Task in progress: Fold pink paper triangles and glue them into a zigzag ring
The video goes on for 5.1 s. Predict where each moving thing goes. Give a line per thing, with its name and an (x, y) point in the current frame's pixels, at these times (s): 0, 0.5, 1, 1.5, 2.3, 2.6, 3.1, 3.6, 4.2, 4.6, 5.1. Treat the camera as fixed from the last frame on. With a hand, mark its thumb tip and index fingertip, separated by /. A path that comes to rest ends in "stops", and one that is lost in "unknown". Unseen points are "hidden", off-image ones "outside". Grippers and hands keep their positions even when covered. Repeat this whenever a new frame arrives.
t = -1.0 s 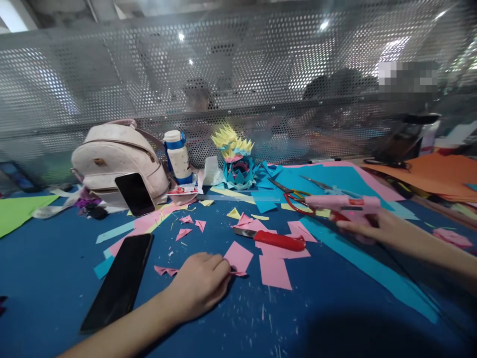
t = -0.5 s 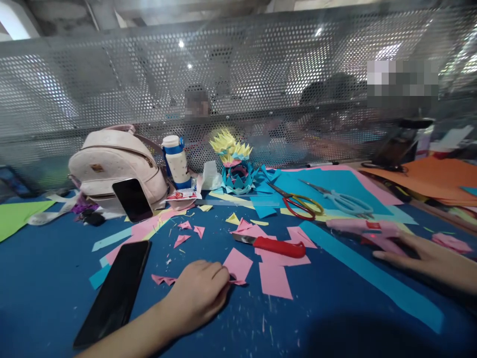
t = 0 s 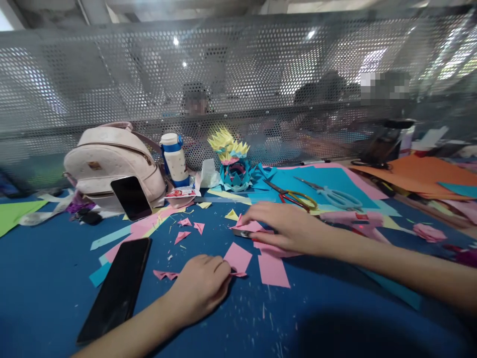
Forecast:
pink zigzag chain of paper triangles: (199, 275) (199, 276) (198, 277) (198, 276) (201, 272) (202, 273) (202, 274) (205, 276) (205, 277) (206, 278) (211, 293)
folded pink paper triangle: (199, 228) (194, 230) (229, 237) (255, 264) (250, 266) (250, 268) (248, 271) (247, 274) (245, 277) (246, 279) (258, 329)
left hand: (229, 274)/(225, 282) (226, 274)/(223, 282) (227, 274)/(225, 283) (229, 274)/(225, 282) (231, 270)/(226, 278) (231, 270)/(227, 280) (232, 269)/(227, 284) (234, 269)/(226, 285) (234, 270)/(227, 286) (233, 272)/(227, 290) (245, 299)/(237, 290)
right hand: (250, 233)/(244, 227) (195, 233)/(198, 229) (232, 245)/(227, 231) (250, 273)/(257, 269) (247, 267)/(260, 276) (247, 268)/(262, 279) (247, 269)/(260, 284) (247, 276)/(256, 287) (243, 280)/(251, 289) (247, 285)/(253, 295) (253, 282)/(257, 293)

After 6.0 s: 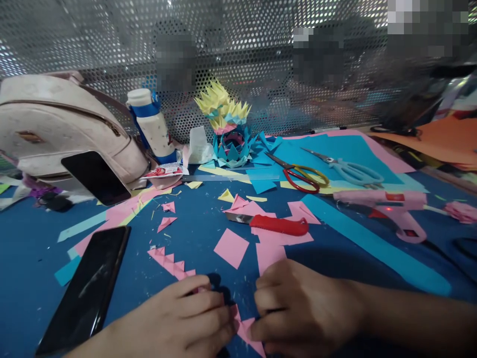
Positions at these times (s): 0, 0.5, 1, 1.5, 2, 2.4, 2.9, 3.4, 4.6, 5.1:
pink zigzag chain of paper triangles: (204, 290) (203, 295) (203, 295) (202, 295) (203, 295) (203, 294) (203, 295) (203, 295) (204, 297) (208, 302)
left hand: (226, 353)/(242, 329) outside/(244, 332) outside/(241, 334) (226, 357)/(241, 334) outside/(242, 335) outside/(243, 337) outside/(245, 337) outside/(245, 337) outside/(245, 337) (191, 256)/(204, 248)
right hand: (266, 353)/(253, 336) outside/(248, 338) outside/(247, 338) outside/(251, 344) outside/(251, 340) outside/(252, 340) outside/(252, 340) outside/(253, 341) outside/(252, 341) outside/(253, 340)

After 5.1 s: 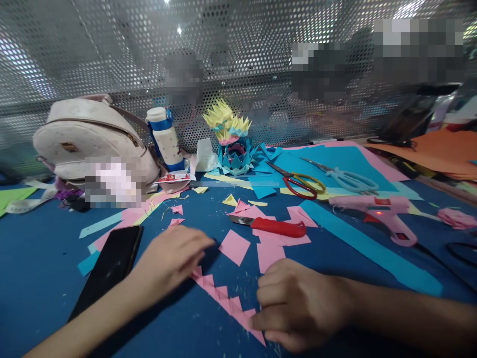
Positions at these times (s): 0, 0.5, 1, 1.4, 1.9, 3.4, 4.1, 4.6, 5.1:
pink zigzag chain of paper triangles: (213, 290) (208, 285) (208, 287) (212, 290) (212, 290) (212, 290) (211, 289) (204, 273) (193, 262)
folded pink paper triangle: (255, 326) (255, 326) (255, 327) (255, 327) (255, 327) (255, 327) (254, 326) (245, 285) (236, 268)
folded pink paper triangle: (175, 223) (178, 222) (198, 234) (227, 268) (243, 286) (245, 284) (249, 269) (251, 269) (250, 264)
left hand: (199, 250)/(211, 244) (179, 221)/(175, 225) (194, 234)/(199, 239) (220, 264)/(229, 271) (239, 286)/(235, 284) (251, 280)/(241, 292) (241, 308)/(236, 286) (226, 282)/(220, 282) (222, 268)/(219, 271)
right hand: (267, 338)/(254, 327) (268, 336)/(254, 325) (270, 334)/(251, 323) (251, 289)/(243, 270) (248, 290)/(249, 290) (248, 282)/(250, 288) (250, 264)/(253, 272) (255, 265)/(255, 272) (256, 263)/(257, 270)

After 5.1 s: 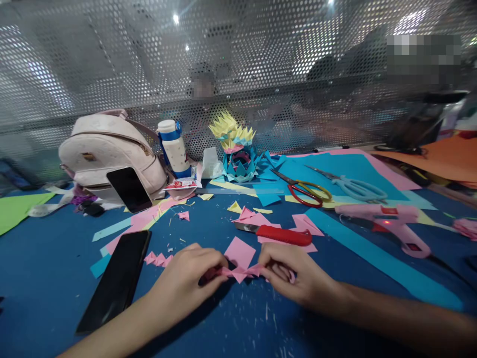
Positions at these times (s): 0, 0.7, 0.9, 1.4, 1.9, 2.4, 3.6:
folded pink paper triangle: (255, 271) (253, 276) (252, 279) (253, 281) (252, 284) stops
left hand: (227, 274)/(224, 278) (233, 276)/(228, 280) (232, 277)/(229, 284) (239, 281)/(237, 283) (242, 282)/(238, 284) (242, 280)/(235, 283) (244, 282)/(240, 287)
right hand: (260, 270)/(261, 278) (259, 275)/(261, 281) (258, 279)/(259, 284) (256, 280)/(257, 284) (257, 282)/(256, 287) (256, 281)/(259, 288) (253, 287)/(257, 289)

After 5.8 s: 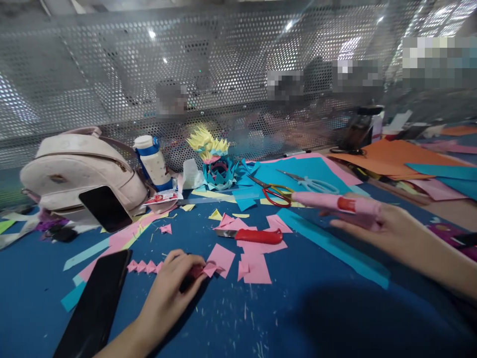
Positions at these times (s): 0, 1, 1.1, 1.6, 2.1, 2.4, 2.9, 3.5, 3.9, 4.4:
pink hot glue gun: (347, 208) (257, 251) (258, 250) (260, 249) (261, 247) (263, 247) (270, 219) (278, 213) stops
right hand: (326, 217)/(327, 214) (255, 268)/(256, 268) (256, 268)/(258, 268) (258, 267)/(280, 281) (261, 265)/(262, 271) (264, 264)/(263, 268) (269, 229)/(274, 246) (275, 220)/(269, 217) (308, 205)/(312, 206) (243, 274)/(245, 271)

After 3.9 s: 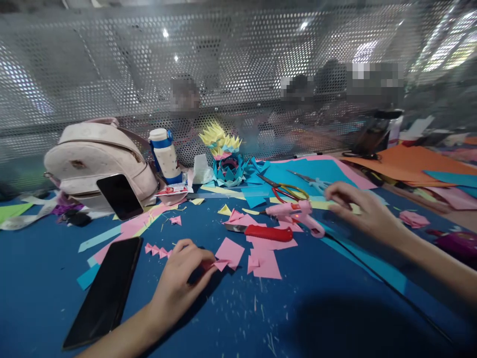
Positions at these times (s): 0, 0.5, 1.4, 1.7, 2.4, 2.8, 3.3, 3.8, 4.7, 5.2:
pink zigzag chain of paper triangles: (189, 259) (188, 259) (188, 257) (190, 256) (191, 255) (191, 255) (196, 262) (200, 264) stops
folded pink paper triangle: (221, 265) (220, 263) (219, 260) (219, 259) (219, 259) (219, 259) (230, 270) (232, 272) (231, 271) (231, 276)
folded pink paper triangle: (253, 264) (252, 267) (246, 266) (255, 270) (252, 263) (251, 260) (246, 266) (245, 268) (242, 270) (242, 275)
left hand: (215, 262)/(217, 263) (214, 261)/(215, 263) (212, 258)/(214, 259) (212, 257)/(215, 258) (212, 258)/(215, 257) (212, 256)/(214, 258) (223, 267)/(230, 267) (227, 270)/(233, 269) (227, 266)/(231, 270) (233, 276)/(232, 270)
right hand: (324, 204)/(328, 206) (255, 267)/(256, 265) (248, 267)/(250, 260) (254, 270)/(260, 274) (254, 261)/(256, 266) (250, 263)/(252, 255) (243, 265)/(252, 262) (241, 265)/(252, 266) (240, 270)/(250, 271) (241, 271)/(245, 276)

